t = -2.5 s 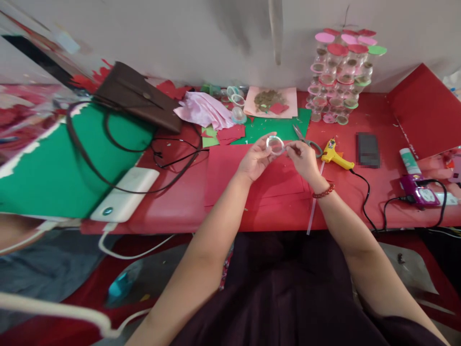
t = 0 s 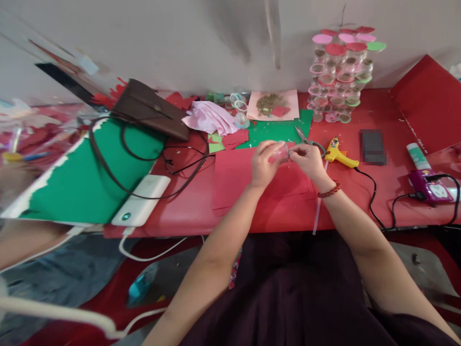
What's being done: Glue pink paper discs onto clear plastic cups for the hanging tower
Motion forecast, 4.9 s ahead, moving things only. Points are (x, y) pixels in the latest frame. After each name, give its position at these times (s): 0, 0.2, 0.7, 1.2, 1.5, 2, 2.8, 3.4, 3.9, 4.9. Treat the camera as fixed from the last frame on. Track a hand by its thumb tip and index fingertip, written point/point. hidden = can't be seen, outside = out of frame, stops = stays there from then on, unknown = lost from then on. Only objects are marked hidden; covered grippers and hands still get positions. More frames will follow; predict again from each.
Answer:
small clear plastic cup: (282, 152) (280, 151) (275, 144) (275, 148) (274, 152) (281, 155) (288, 156) (285, 151) (281, 151) (281, 151)
left hand: (289, 156)/(286, 144) (288, 154)/(284, 143) (279, 148)/(272, 136) (270, 145)/(271, 138) (267, 144)/(274, 145) (276, 148)/(279, 147) (288, 153)/(288, 149) (289, 154)/(289, 148) (289, 153)/(283, 141) (291, 153)/(283, 142)

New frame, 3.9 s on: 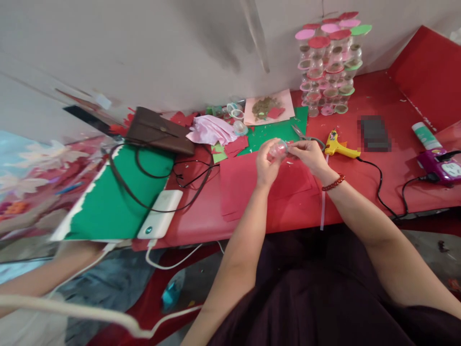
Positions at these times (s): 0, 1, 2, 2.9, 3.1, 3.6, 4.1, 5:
small clear plastic cup: (279, 151) (279, 151) (278, 150) (284, 157) (284, 157) (282, 157) (283, 158) (275, 163)
left hand: (287, 151)/(280, 141) (289, 151)/(280, 141) (269, 145)/(276, 142) (279, 140)/(285, 157) (279, 140)/(285, 155) (275, 139)/(283, 153) (280, 140)/(285, 157) (277, 145)/(273, 157)
right hand: (285, 149)/(285, 152) (284, 148)/(286, 151) (288, 143)/(292, 145) (288, 152)/(285, 156) (287, 151)/(286, 153) (284, 152)/(281, 151) (287, 151)/(286, 156) (277, 154)/(282, 157)

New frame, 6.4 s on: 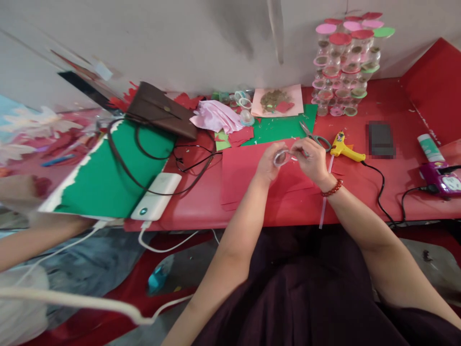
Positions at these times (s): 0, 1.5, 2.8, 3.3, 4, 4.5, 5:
small clear plastic cup: (280, 158) (292, 155) (287, 144) (290, 147) (281, 143) (288, 146) (293, 150)
left hand: (283, 140)/(281, 149) (289, 139)/(293, 147) (297, 145)/(290, 138) (295, 144)/(291, 139) (273, 132)/(280, 135) (287, 143)/(285, 139) (300, 151)/(294, 147)
right hand: (291, 147)/(291, 155) (301, 143)/(294, 148) (294, 146)/(293, 151) (291, 141)/(292, 148) (302, 136)/(303, 140) (296, 145)/(292, 142) (299, 153)/(296, 155)

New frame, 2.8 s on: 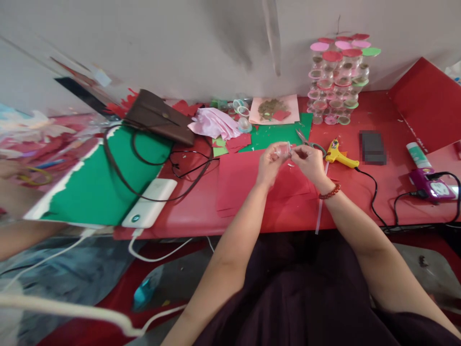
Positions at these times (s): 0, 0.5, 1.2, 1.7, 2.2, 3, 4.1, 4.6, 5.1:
left hand: (294, 152)/(287, 145) (292, 151)/(287, 146) (270, 140)/(277, 142) (283, 150)/(282, 146) (296, 158)/(291, 153) (298, 159)/(292, 154) (283, 147)/(282, 151) (297, 156)/(292, 153) (270, 138)/(279, 150)
right hand: (290, 153)/(289, 157) (287, 148)/(289, 154) (298, 143)/(299, 147) (293, 151)/(289, 149) (295, 159)/(293, 161) (293, 160)/(293, 163) (291, 158)/(291, 163) (295, 159)/(292, 159) (285, 155)/(291, 163)

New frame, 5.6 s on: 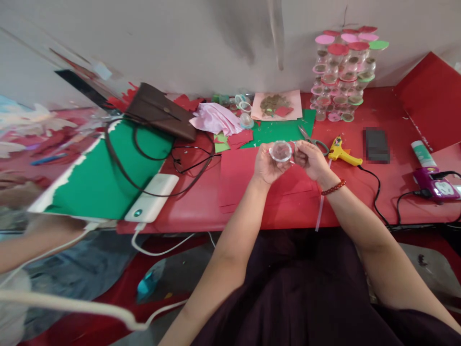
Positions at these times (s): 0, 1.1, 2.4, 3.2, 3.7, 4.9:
small clear plastic cup: (281, 153) (291, 149) (292, 153) (288, 145) (288, 146) (291, 151)
left hand: (271, 135)/(281, 147) (294, 153)/(289, 143) (301, 160)/(296, 147) (285, 145)/(282, 131) (288, 150)/(283, 136) (298, 161)/(293, 142)
right hand: (292, 141)/(301, 152) (295, 147)/(293, 146) (299, 153)/(297, 154) (298, 139)/(300, 145) (297, 145)/(297, 148) (299, 150)/(300, 154)

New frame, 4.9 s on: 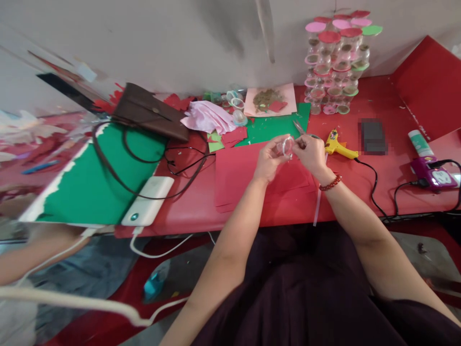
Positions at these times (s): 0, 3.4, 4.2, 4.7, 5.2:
small clear plastic cup: (286, 147) (274, 136) (283, 140) (285, 146) (285, 149)
left hand: (293, 156)/(287, 137) (263, 137)/(271, 124) (283, 143)/(281, 131) (282, 141)/(282, 141) (283, 149)/(282, 153)
right hand: (294, 145)/(295, 149) (262, 271)/(262, 273) (287, 140)/(289, 140) (290, 146)/(286, 141) (286, 151)/(284, 147)

